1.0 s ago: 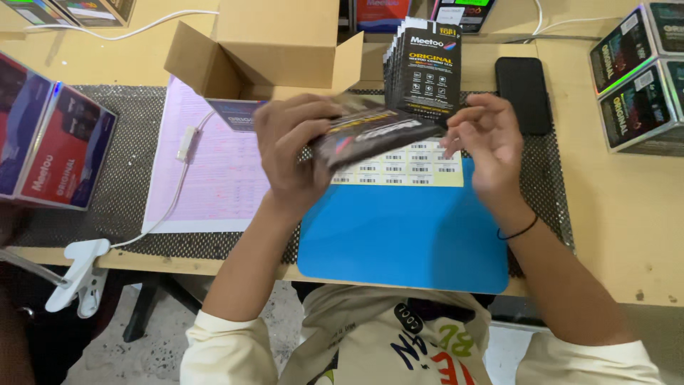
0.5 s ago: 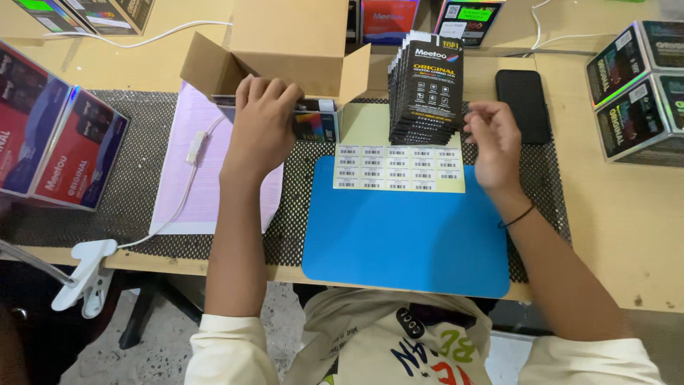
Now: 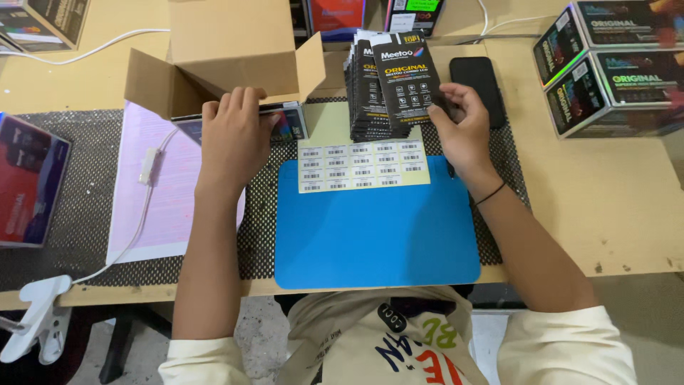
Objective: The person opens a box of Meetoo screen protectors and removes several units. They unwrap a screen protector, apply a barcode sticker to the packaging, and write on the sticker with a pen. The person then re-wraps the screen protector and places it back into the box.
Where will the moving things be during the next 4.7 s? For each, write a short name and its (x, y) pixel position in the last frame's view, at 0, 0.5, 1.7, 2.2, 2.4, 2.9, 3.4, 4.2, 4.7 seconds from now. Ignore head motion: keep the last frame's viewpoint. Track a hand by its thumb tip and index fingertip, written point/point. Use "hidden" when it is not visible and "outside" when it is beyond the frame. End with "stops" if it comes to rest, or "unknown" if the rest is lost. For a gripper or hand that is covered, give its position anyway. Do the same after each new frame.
black Meetoo screen package: (407, 77) (340, 144) (359, 173) (355, 188) stops
phone screen with teal protective film: hidden hidden (477, 107) (412, 137) (377, 109) (399, 107) (408, 100) stops
left hand: (279, 118)/(262, 101) (382, 213)/(287, 97) (379, 215)/(387, 148) (376, 177)/(375, 184) (351, 156)/(359, 155) (388, 190)/(392, 171) (372, 174)/(390, 169) (386, 176)/(384, 160) (389, 178)/(381, 160)
right hand: (430, 108)/(440, 86) (371, 186)/(373, 166) (546, 77)/(524, 64) (414, 142)/(400, 124) (390, 166)/(373, 147) (404, 175)/(401, 150) (410, 164)/(407, 140) (388, 161)/(387, 143) (387, 157)/(387, 140)

